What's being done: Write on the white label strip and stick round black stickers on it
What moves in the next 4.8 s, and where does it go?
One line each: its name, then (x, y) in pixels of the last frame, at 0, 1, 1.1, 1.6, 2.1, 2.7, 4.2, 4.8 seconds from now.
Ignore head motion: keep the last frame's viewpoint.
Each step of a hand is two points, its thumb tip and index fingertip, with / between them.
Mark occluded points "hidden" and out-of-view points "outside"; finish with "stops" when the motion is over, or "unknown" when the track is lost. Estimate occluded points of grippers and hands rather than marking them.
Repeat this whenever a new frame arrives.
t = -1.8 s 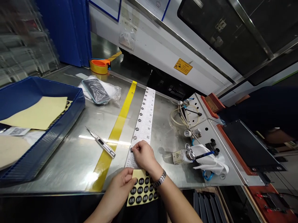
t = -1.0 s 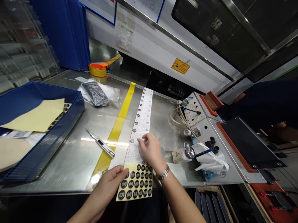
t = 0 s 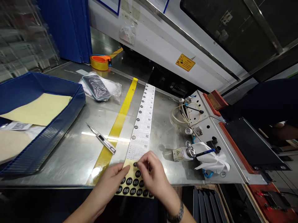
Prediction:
yellow sheet of round black stickers: (135, 180) (134, 182) (134, 184) (131, 176) (129, 179) (137, 181) (129, 176) (135, 177)
round black sticker: (136, 164) (128, 148) (135, 133) stops
round black sticker: hidden hidden hidden hidden (127, 173) (132, 148) (132, 141) (132, 141)
round black sticker: hidden hidden hidden hidden hidden hidden (133, 168) (140, 152)
left hand: (134, 165)/(134, 171) (134, 168)/(135, 174) (132, 169)/(134, 175) (130, 163)/(134, 167) (131, 164)/(132, 172) (135, 172)/(129, 178) (132, 162)/(128, 159) (134, 169)/(129, 167)
right hand: (140, 161)/(140, 165) (131, 146)/(146, 131) (133, 141)/(148, 126) (135, 160)/(132, 161) (132, 171)/(128, 175) (134, 146)/(134, 148) (135, 167)/(131, 163) (142, 152)/(141, 155)

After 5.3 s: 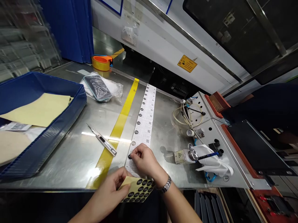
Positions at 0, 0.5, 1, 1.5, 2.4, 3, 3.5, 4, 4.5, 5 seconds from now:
yellow sheet of round black stickers: (137, 189) (137, 193) (137, 180) (133, 176) (138, 186) (137, 186) (137, 183) (132, 177) (134, 173) (140, 182)
round black sticker: (130, 157) (131, 155) (138, 137) stops
round black sticker: hidden hidden hidden (137, 199) (137, 154) (132, 150) (136, 140) stops
round black sticker: hidden hidden hidden hidden hidden hidden hidden hidden (127, 184) (134, 151)
left hand: (133, 183)/(127, 185) (136, 185)/(130, 191) (135, 169)/(139, 174) (133, 168)/(139, 170) (137, 176)/(136, 183) (137, 174)/(134, 183) (135, 177)/(133, 185) (131, 168)/(132, 179) (131, 169)/(123, 184) (134, 177)/(128, 186)
right hand: (133, 155)/(132, 156) (132, 151)/(148, 132) (145, 141)/(143, 137) (135, 177)/(130, 175) (140, 147)/(139, 148) (136, 145)/(135, 146) (136, 136)/(146, 134) (136, 167)/(133, 169) (131, 179)/(126, 182) (138, 147)/(137, 149)

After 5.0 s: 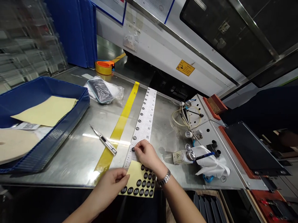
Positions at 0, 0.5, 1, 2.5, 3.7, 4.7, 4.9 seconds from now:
yellow sheet of round black stickers: (138, 180) (138, 183) (136, 184) (131, 176) (132, 195) (131, 167) (129, 167)
round black sticker: (134, 149) (132, 149) (132, 142) stops
round black sticker: hidden hidden hidden (140, 164) (129, 154) (134, 137) (134, 137)
left hand: (133, 175)/(127, 183) (134, 176)/(128, 182) (132, 168)/(132, 172) (129, 166)/(125, 170) (131, 186)/(121, 193) (127, 162)/(131, 161) (131, 167)/(131, 161)
right hand: (137, 147)/(136, 149) (133, 148)/(134, 145) (134, 134)/(149, 123) (143, 163)/(142, 167) (129, 152)/(145, 136) (134, 177)/(131, 175) (135, 175)/(130, 173)

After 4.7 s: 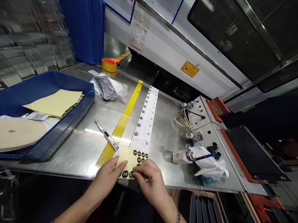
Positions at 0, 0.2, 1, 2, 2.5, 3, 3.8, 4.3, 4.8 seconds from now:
yellow sheet of round black stickers: (132, 163) (130, 163) (137, 175) (132, 162) (131, 162) (139, 179) (138, 193) (137, 194) (135, 172)
round black sticker: (132, 175) (131, 173) (135, 145) (138, 133) stops
round black sticker: hidden hidden hidden hidden (128, 172) (147, 147) (136, 144) stops
left hand: (129, 158)/(132, 157) (132, 162)/(132, 157) (128, 177)/(126, 179) (131, 162)/(135, 169) (130, 159)/(132, 167) (134, 178)/(130, 189) (136, 184)/(136, 196) (135, 183)/(133, 194) unknown
right hand: (135, 172)/(131, 171) (135, 171)/(130, 168) (137, 143)/(137, 144) (145, 151)/(142, 153) (132, 169)/(127, 171) (148, 147)/(147, 151) (139, 142)/(139, 144) (137, 142)/(141, 139) (139, 168)/(137, 171)

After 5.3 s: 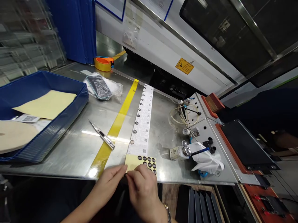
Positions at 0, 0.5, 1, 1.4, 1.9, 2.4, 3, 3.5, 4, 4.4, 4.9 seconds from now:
yellow sheet of round black stickers: (139, 167) (142, 189) (138, 190) (139, 195) (139, 175) (133, 173) (125, 175) (124, 178) (129, 180) (130, 182) (129, 183)
round black sticker: hidden (133, 150) (128, 152) (125, 153) (132, 135) stops
round black sticker: hidden hidden hidden hidden hidden (139, 159) (132, 164) (132, 165) (135, 152) (129, 148) (129, 148)
left hand: (130, 165)/(128, 176) (132, 185)/(133, 197) (133, 181)/(129, 196) (132, 182)/(127, 197) (130, 165)/(129, 174) (126, 160)/(127, 163) (131, 162)/(134, 159) (130, 159)/(134, 159) (132, 161)/(134, 167) (132, 165)/(132, 175) (132, 166)/(132, 177)
right hand: (131, 175)/(126, 177) (141, 151)/(140, 155) (132, 153)/(132, 154) (130, 153)/(141, 137) (132, 133)/(147, 121) (141, 157)/(139, 150) (138, 163)/(133, 164) (138, 166)/(134, 169) (139, 150)/(138, 153) (132, 147)/(131, 148) (130, 147)/(143, 132)

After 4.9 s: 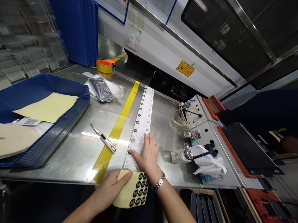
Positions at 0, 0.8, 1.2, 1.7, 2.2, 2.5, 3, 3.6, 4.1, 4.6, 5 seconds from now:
yellow sheet of round black stickers: (131, 189) (127, 177) (126, 179) (125, 178) (130, 187) (129, 187) (129, 194) (126, 180) (124, 183) stops
round black sticker: (130, 152) (132, 143) stops
round black sticker: hidden (134, 170) (134, 172) (135, 173) (130, 155) (129, 156) (128, 156) (134, 140) stops
left hand: (133, 170)/(134, 182) (128, 160)/(131, 159) (129, 161)/(132, 159) (128, 160)/(132, 161) (131, 170)/(132, 182) (130, 171)/(132, 181) (130, 176)/(132, 187) (125, 162)/(129, 159) stops
right hand: (131, 151)/(145, 135) (145, 151)/(142, 152) (137, 170)/(132, 166) (140, 171)/(136, 174) (132, 153)/(132, 155) (132, 154)/(131, 156) (129, 152)/(146, 134) (144, 157)/(141, 158) (138, 166)/(134, 165) (137, 167)/(133, 167) (138, 167)/(133, 168)

